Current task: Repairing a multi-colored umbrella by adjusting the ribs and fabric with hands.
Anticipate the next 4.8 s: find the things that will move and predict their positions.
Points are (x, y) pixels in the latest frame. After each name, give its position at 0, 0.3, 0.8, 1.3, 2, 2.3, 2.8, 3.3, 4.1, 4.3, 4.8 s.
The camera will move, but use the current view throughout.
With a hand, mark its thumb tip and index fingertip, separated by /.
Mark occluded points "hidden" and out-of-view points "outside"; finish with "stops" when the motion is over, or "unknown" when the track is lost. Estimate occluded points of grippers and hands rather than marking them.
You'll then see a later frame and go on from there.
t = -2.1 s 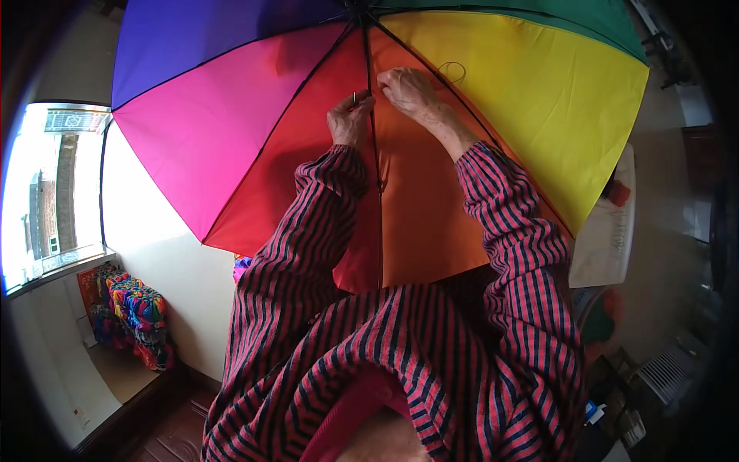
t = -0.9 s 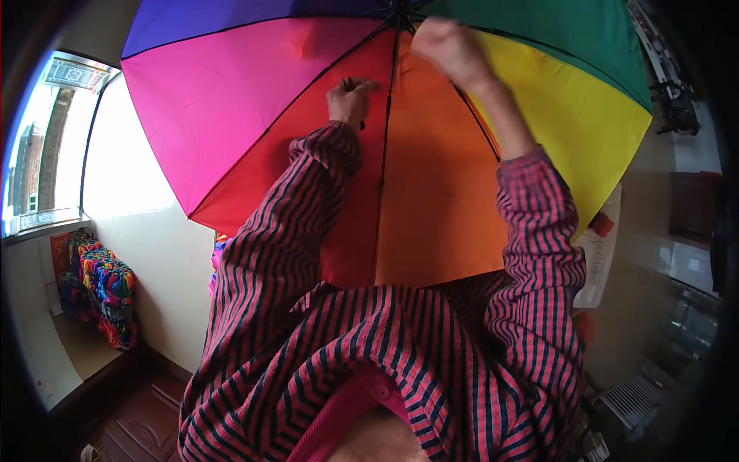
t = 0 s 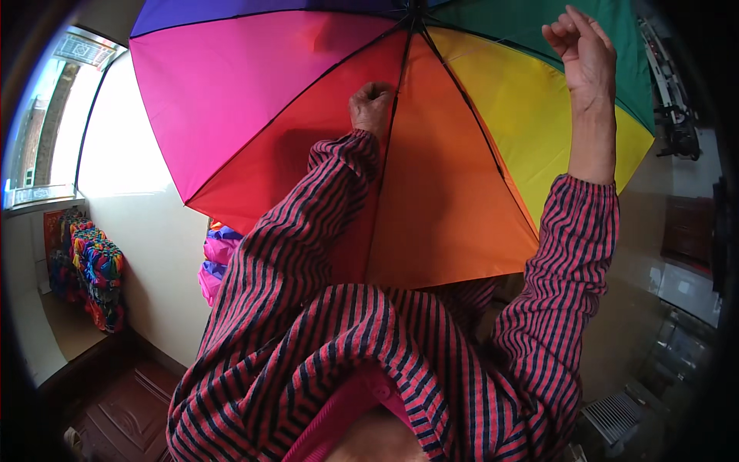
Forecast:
rainbow umbrella: (395, 127) (402, 128) (410, 123) (410, 123) (410, 123) (418, 116) (410, 116) (409, 118) (396, 136) (405, 137) (418, 103)
needle with dark thread: (485, 55) (454, 52) (403, 82) (415, 89) (325, 59) (302, 104) (289, 131) (292, 152) (448, 192) (431, 210) (456, 182)
left hand: (387, 88)/(389, 87) (396, 103)/(393, 91) (385, 76)/(385, 74) (401, 85)/(400, 84) (391, 89)/(386, 87) (387, 100)/(382, 102) (393, 98)/(395, 95) (392, 98)/(392, 94) (308, 92)/(301, 82) (358, 145)/(346, 129) (392, 181)/(377, 167)
right hand: (579, 6)/(578, 14) outside (428, 84)/(425, 80) (422, 76)/(421, 73) (177, 97)/(178, 75) (171, 189)/(169, 175) (185, 231)/(182, 218) (183, 283)/(174, 268) (498, 202)/(499, 204) (458, 235)/(460, 235) (515, 166)/(521, 165)

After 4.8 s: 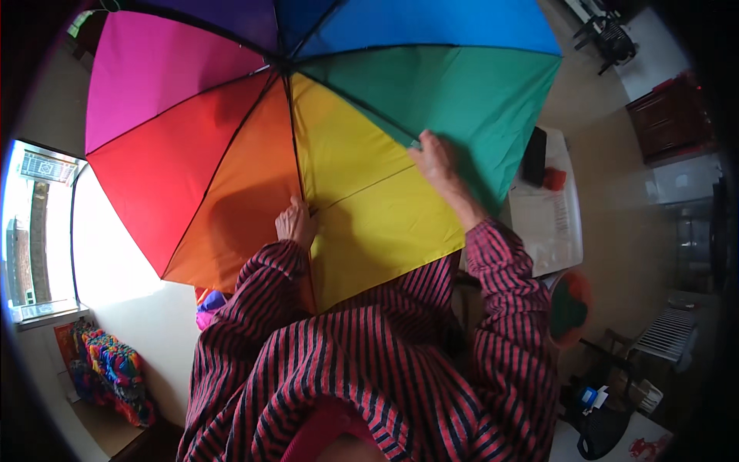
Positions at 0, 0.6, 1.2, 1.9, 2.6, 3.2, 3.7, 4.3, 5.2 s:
rainbow umbrella: (312, 133) (309, 135) (313, 181) (312, 201) (307, 198) (303, 197) stops
needle with dark thread: (367, 187) (360, 189) (366, 167) (439, 150) (362, 168) (361, 168) (359, 168) (366, 170) (342, 164)
left hand: (315, 211)/(297, 205) (315, 216)/(301, 211) (305, 219)/(301, 217) (304, 220)/(304, 220) (303, 218)/(305, 217) (297, 211)/(301, 213) (291, 211)/(295, 213) (298, 212)/(301, 214) (305, 217)/(306, 213)
right hand: (416, 144)/(423, 141) (408, 144)/(411, 143) (479, 91)/(469, 80) (365, 131)/(358, 129) (317, 214)/(319, 212) (310, 208)/(313, 208) (307, 203)/(315, 206) (308, 204)/(317, 208) (318, 208)/(317, 209)

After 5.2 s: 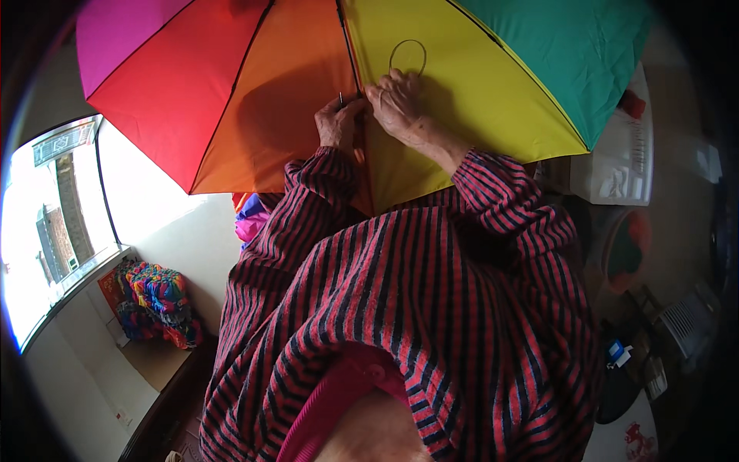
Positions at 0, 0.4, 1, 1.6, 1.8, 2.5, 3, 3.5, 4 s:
rainbow umbrella: (358, 75) (356, 73) (357, 72) (364, 72) (361, 76) (360, 65) (362, 59) (369, 80) (368, 83)
needle with dark thread: (406, 42) (407, 42) (408, 47) (404, 71) (413, 34) (403, 46) (403, 55) (352, 41) (367, 48)
left hand: (361, 100)/(362, 96) (355, 94)/(359, 92) (351, 95)/(355, 98) (363, 100)/(363, 97) (361, 100)/(361, 97) (351, 95)/(347, 93) (348, 100)/(345, 98) (360, 94)/(353, 87) (341, 89)/(344, 92)
right hand: (377, 90)/(376, 91) (368, 88)/(370, 87) (365, 87)/(373, 85) (435, 26)/(433, 28) (376, 79)/(381, 82) (346, 94)/(343, 86) (349, 69)/(353, 74) outside (362, 76)/(364, 77)

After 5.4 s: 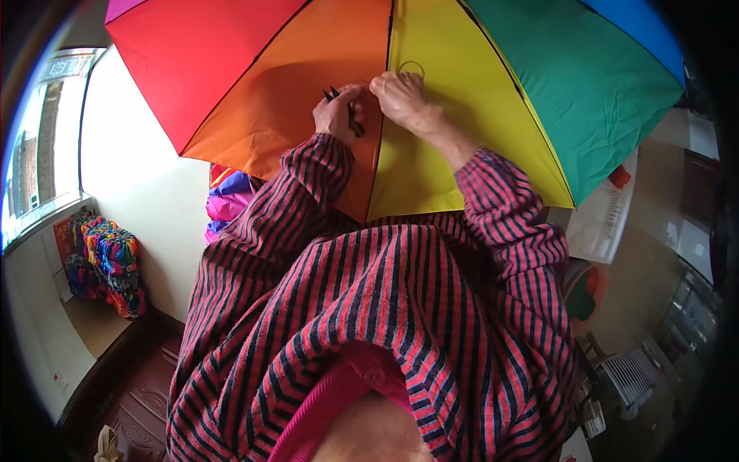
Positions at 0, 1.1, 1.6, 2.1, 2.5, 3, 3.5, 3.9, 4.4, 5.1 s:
rainbow umbrella: (390, 92) (387, 87) (380, 98) (386, 65) (386, 65) (393, 61) (391, 57) stops
needle with dark thread: (408, 64) (344, 56) (267, 80) (385, 52) (447, 50) (494, 53) (494, 54) (470, 39) (468, 37) (403, 15)
small black thread snips: (346, 112) (367, 106) (348, 96) (329, 87) (357, 42) (362, 39) (367, 25) (368, 41) stops
left hand: (357, 88)/(359, 93) (379, 106)/(371, 107) (375, 106)/(370, 102) (340, 83)/(341, 81) (370, 17)/(373, 14) (374, 12)/(379, 14) (380, 14)/(383, 19) (369, 14)/(375, 17) (379, 15)/(380, 17) (372, 14)/(378, 15)
right hand: (379, 90)/(379, 92) outside (145, 79)/(151, 82) (503, 9)/outside (411, 18)/(413, 18) (399, 17)/(403, 20) (397, 12)/(398, 12) (402, 10)/(404, 9) (401, 11)/(402, 12) (421, 0)/(423, 5)

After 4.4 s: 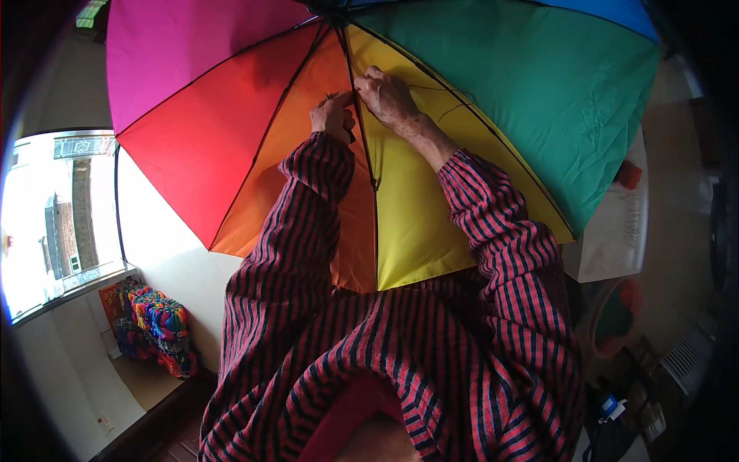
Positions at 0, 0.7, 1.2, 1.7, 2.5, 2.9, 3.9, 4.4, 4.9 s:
rainbow umbrella: (372, 127) (370, 129) (367, 128) (370, 129) (370, 127) (369, 127) (363, 130) (339, 140) (339, 140)
needle with dark thread: (433, 89) (365, 89) (410, 66) (409, 67) (405, 64) (363, 87) (412, 80) (285, 85) (334, 81)
small black thread snips: (343, 121) (339, 125) (339, 122) (342, 119) (336, 103) (339, 102) (330, 115) (326, 114) (322, 113)
left hand: (346, 93)/(348, 94) (339, 95)/(345, 93) (341, 93)/(346, 93) (342, 96)/(346, 97) (350, 97)/(347, 95) (353, 100)/(350, 95) (342, 102)/(335, 97) (348, 96)/(342, 86) (324, 86)/(328, 85)
right hand: (363, 85)/(364, 85) (376, 68)/(379, 72) (364, 85)/(368, 87) (367, 86)/(370, 83) (494, 21)/(491, 24) (386, 67)/(386, 69) (335, 83)/(337, 81) outside (343, 80)/(346, 78)

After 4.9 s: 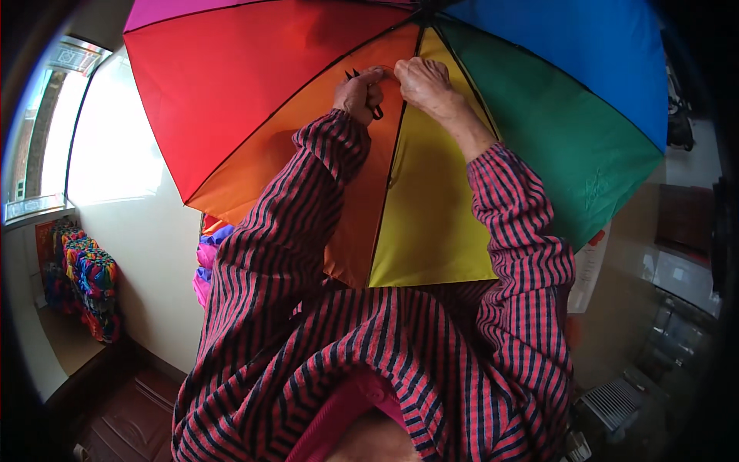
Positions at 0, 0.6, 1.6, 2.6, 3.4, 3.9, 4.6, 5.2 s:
rainbow umbrella: (398, 127) (398, 127) (398, 127) (398, 127) (398, 127) (413, 119) stops
needle with dark thread: (393, 72) (420, 60) (425, 56) (388, 68) (361, 79) (337, 90) (312, 103) hidden
left hand: (380, 71)/(384, 72) (389, 86)/(392, 89) (404, 78)/(405, 76) (377, 70)/(383, 75) (385, 79)/(389, 82) (397, 89)/(393, 91) (395, 88)/(396, 89) (390, 145)/(377, 137)
right hand: (403, 75)/(405, 74) (473, 14)/(470, 15) (453, 24)/(457, 19) (396, 75)/(398, 74) (309, 5)/outside (224, 130)/(226, 116) (211, 152)/(211, 140) (344, 223)/(337, 213)

